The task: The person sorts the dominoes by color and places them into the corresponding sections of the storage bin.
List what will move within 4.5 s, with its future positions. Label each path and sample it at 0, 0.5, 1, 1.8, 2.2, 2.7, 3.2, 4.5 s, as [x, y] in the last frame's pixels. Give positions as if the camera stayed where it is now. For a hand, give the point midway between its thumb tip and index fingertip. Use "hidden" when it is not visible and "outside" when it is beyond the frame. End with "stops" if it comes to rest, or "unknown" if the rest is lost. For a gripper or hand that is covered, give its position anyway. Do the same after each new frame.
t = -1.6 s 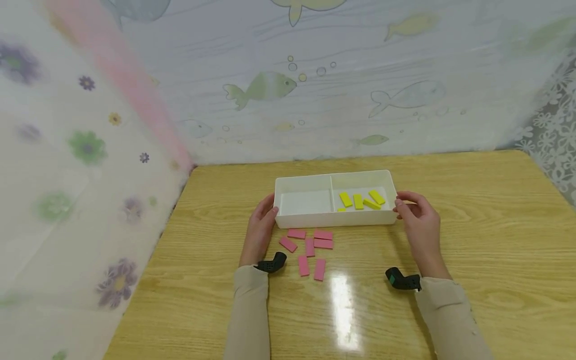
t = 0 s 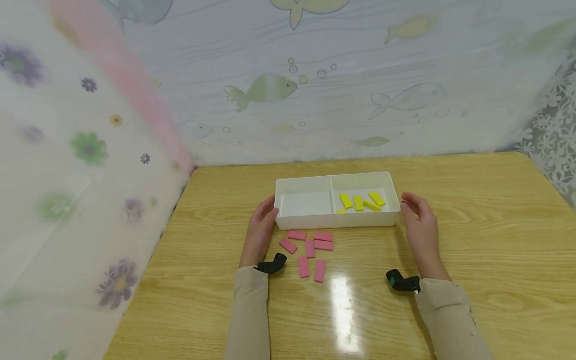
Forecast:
pink domino: [288, 246] [288, 246] [288, 246] [288, 246] [288, 246] [292, 250] [303, 254] [304, 256]
pink domino: [297, 235] [297, 235] [297, 235] [297, 235] [297, 235] [298, 235] [315, 235] [316, 236]
left hand: [274, 202] [274, 203] [274, 205] [268, 220] [274, 233] [287, 238] [303, 244] [303, 244]

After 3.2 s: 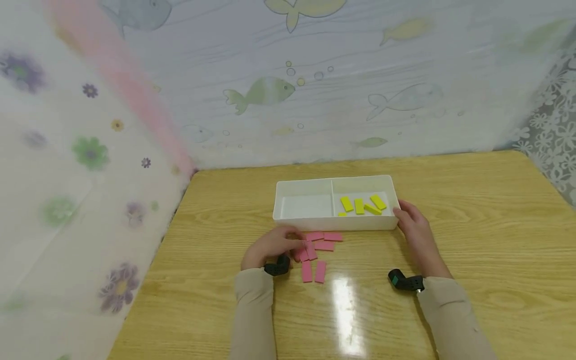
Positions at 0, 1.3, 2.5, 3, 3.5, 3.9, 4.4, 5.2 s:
pink domino: [302, 255] [303, 257] [298, 227] [291, 213] [294, 210] [295, 208] [306, 212] [306, 204]
left hand: [302, 244] [303, 245] [291, 219] [284, 205] [288, 205] [287, 202] [296, 210] [296, 208]
right hand: [393, 202] [393, 202] [392, 215] [393, 205] stops

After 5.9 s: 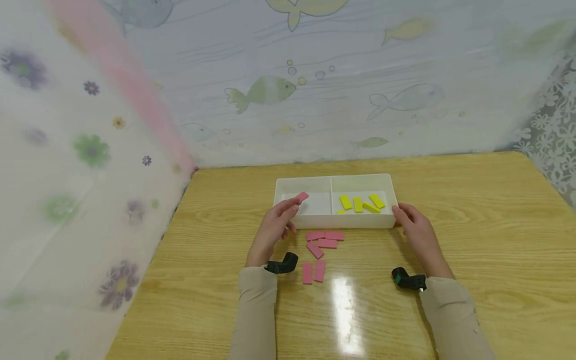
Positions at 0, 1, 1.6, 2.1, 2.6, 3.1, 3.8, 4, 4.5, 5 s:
pink domino: [301, 197] [319, 199] stops
left hand: [296, 204] [295, 212] [306, 232] [310, 240] [309, 242] [310, 237] [308, 231] stops

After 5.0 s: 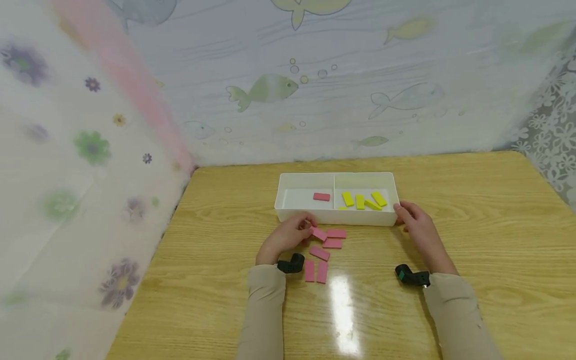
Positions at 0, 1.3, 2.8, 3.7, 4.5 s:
pink domino: [319, 234] [317, 218] [303, 206] [304, 204] [300, 207]
left hand: [312, 228] [309, 212] [305, 202] [305, 201] [318, 215]

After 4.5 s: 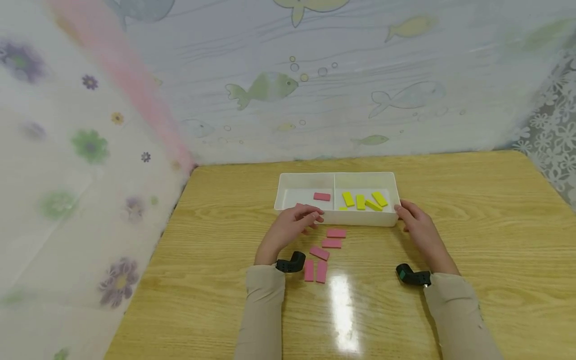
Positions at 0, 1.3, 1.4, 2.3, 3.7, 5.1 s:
left hand: [318, 215] [337, 235] [339, 238] [335, 242] [326, 240] [325, 225]

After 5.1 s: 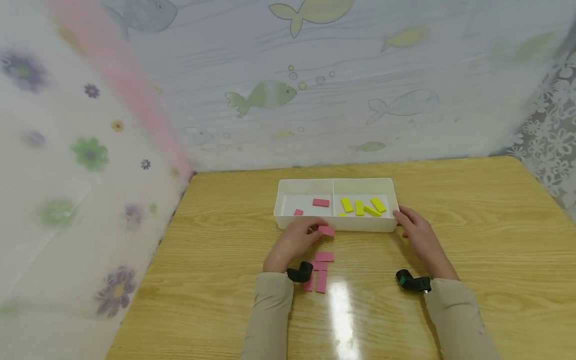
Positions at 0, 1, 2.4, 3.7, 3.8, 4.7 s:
pink domino: [327, 231] [325, 230] [310, 209] [303, 209] [303, 210] [304, 214]
left hand: [324, 230] [320, 226] [300, 209] [294, 206] [294, 206] [302, 210]

